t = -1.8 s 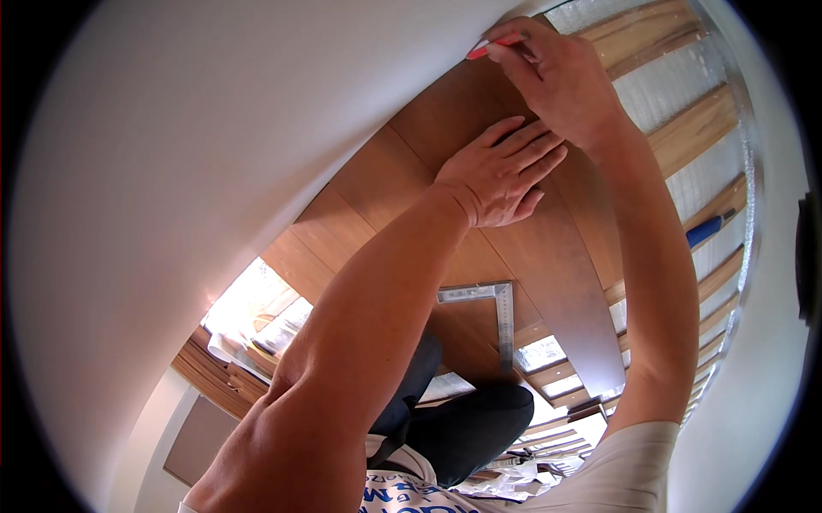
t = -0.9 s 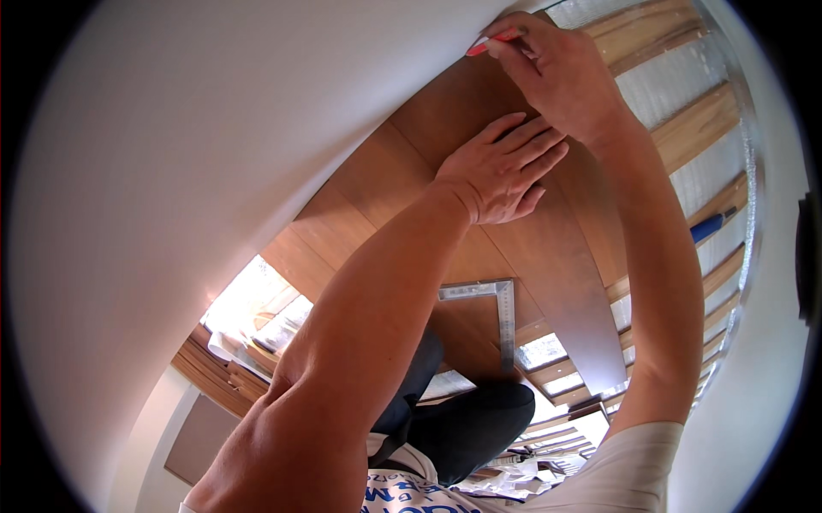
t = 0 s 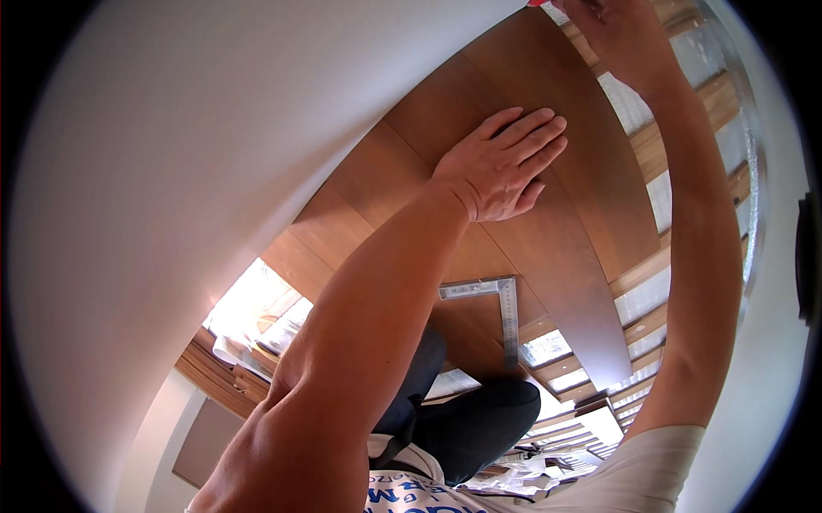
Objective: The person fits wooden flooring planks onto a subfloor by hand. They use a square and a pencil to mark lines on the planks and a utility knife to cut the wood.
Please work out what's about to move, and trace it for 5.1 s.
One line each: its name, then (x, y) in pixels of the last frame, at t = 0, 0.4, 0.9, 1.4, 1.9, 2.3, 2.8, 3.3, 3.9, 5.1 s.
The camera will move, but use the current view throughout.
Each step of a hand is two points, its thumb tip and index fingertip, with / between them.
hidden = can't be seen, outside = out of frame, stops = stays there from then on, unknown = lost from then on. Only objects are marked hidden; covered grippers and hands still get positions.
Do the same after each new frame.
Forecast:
red pencil: (538, 3) (524, 5) (486, 36) (493, 31) (605, 119) (651, 176) (668, 173) (641, 138) (641, 138) (555, 412)
left hand: (537, 183)/(559, 140) (535, 183)/(556, 140) (537, 182)/(560, 139) (537, 183)/(559, 140) (534, 181)/(557, 141) (535, 181)/(557, 139) (532, 171)/(560, 131) (509, 155)/(546, 125) (508, 154)/(542, 119) (452, 239)/(450, 213)
right hand: outside (545, 4)/(545, 0) (494, 39)/(490, 31) (496, 36)/(497, 32) (619, 15)/(615, 6) (627, 180)/(639, 160) (625, 178)/(632, 161) (603, 167)/(616, 148) (604, 165)/(616, 143) (559, 400)/(558, 405)

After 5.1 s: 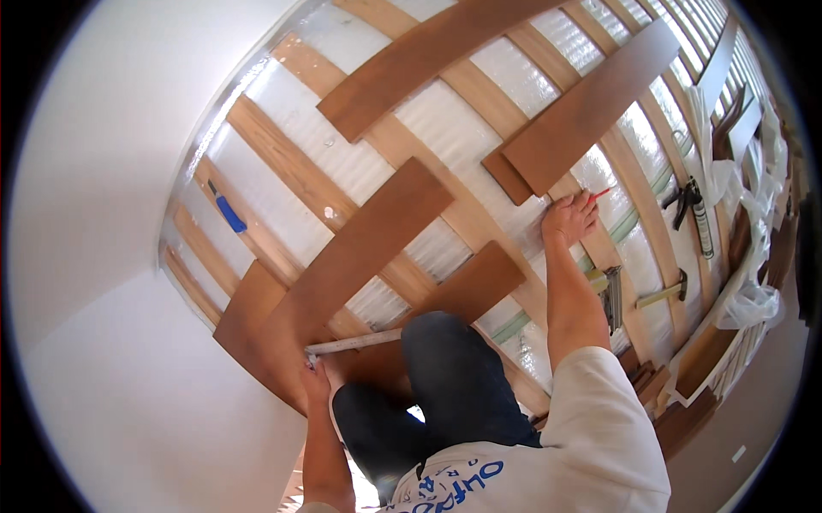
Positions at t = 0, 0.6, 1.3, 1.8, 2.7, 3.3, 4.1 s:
metal try square: (349, 344) (438, 199) (443, 200) (447, 197) stops
left hand: (324, 358)/(312, 357) (392, 184)/(380, 175) (394, 182)/(385, 168) (392, 184)/(398, 173) stops

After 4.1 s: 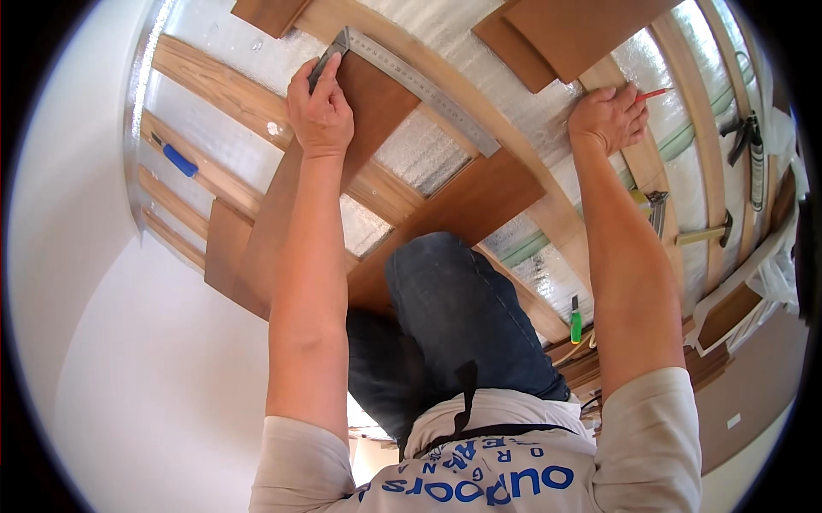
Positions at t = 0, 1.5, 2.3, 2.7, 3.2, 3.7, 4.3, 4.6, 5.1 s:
red pencil: (649, 95) (650, 97) (651, 96) (651, 97) (651, 97) (650, 94) (653, 96) (656, 97) (640, 76)
metal try square: (408, 78) (409, 78) (409, 77) (404, 76) (408, 78) (409, 78) (414, 78) (384, 80) (343, 174)
left hand: (330, 82)/(342, 54) (332, 80)/(342, 55) (334, 83)/(342, 55) (336, 85)/(343, 58) (337, 86)/(343, 58) (333, 82)/(343, 54) (335, 80)/(345, 54) (327, 91)/(332, 74) (302, 294)/(289, 287)
right hand: (607, 87)/(630, 83) (607, 88)/(631, 84) (607, 89)/(631, 84) (609, 90)/(631, 87) (609, 90)/(631, 85) (609, 88)/(632, 84) (611, 88)/(634, 84) (620, 95)/(637, 92) (626, 78)/(640, 85)

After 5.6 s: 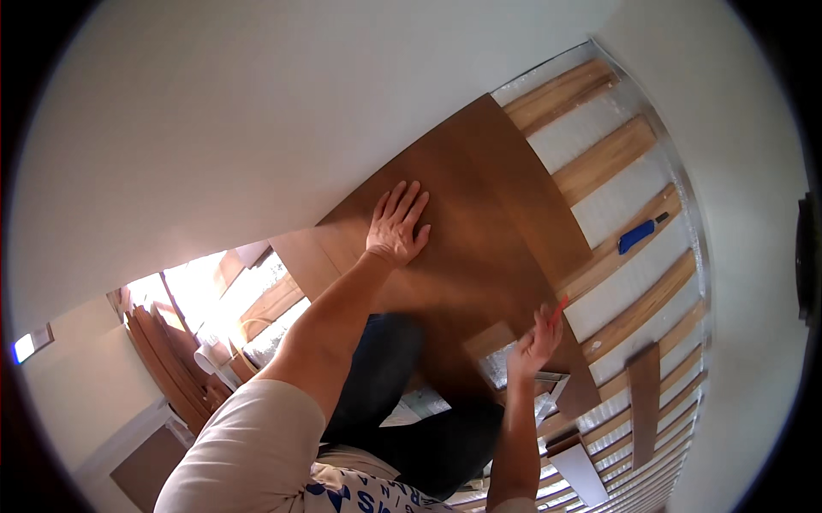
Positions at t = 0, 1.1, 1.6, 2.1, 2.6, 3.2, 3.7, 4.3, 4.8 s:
red pencil: (560, 308) (489, 183) (486, 186) (485, 186) (486, 185) (485, 188) (487, 252) (481, 271) (404, 220)
left hand: (425, 228)/(424, 193) (419, 233)/(421, 200) (419, 233)/(422, 199) (419, 233)/(422, 198) (418, 234)/(422, 199) (414, 228)/(419, 196) (409, 215)/(414, 186) (394, 256)/(402, 224) (391, 257)/(401, 226)
right hand: (535, 327)/(537, 310) (443, 186)/(463, 159) (456, 202)/(465, 178) (460, 203)/(465, 178) (461, 203)/(464, 179) (455, 214)/(466, 192) (458, 263)/(472, 244) (458, 285)/(459, 264) (409, 225)/(406, 214)

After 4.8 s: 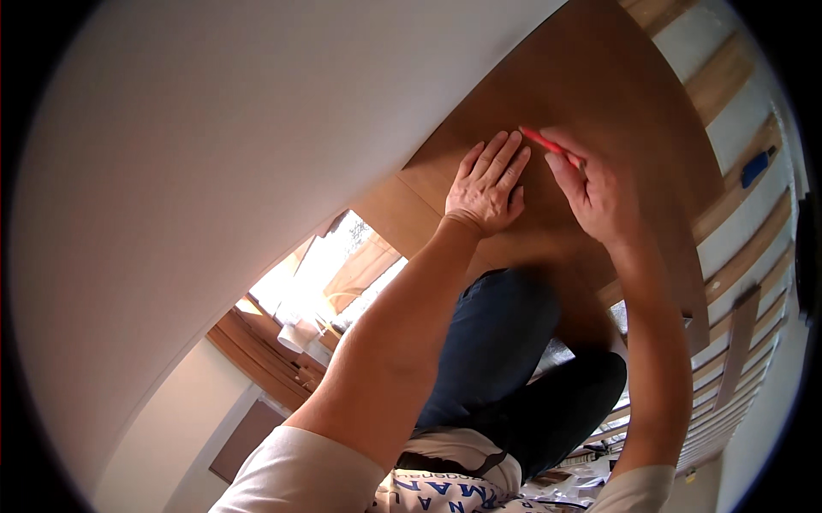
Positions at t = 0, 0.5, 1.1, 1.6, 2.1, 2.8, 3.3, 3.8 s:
red pencil: (550, 145) (468, 115) (462, 114) (461, 112) (461, 111) (461, 112) (470, 102) (484, 83)
left hand: (517, 190)/(526, 149) (524, 193)/(526, 167) (524, 192)/(527, 164) (523, 191)/(526, 164) (522, 192)/(527, 164) (523, 194)/(527, 163) (522, 190)/(529, 154) (522, 189)/(533, 150)
right hand: (558, 152)/(551, 136) (462, 118)/(463, 112) (460, 114)/(459, 110) (458, 112)/(460, 109) (458, 113)/(461, 108) (456, 112)/(459, 107) (471, 102)/(470, 99) (491, 80)/(497, 77)

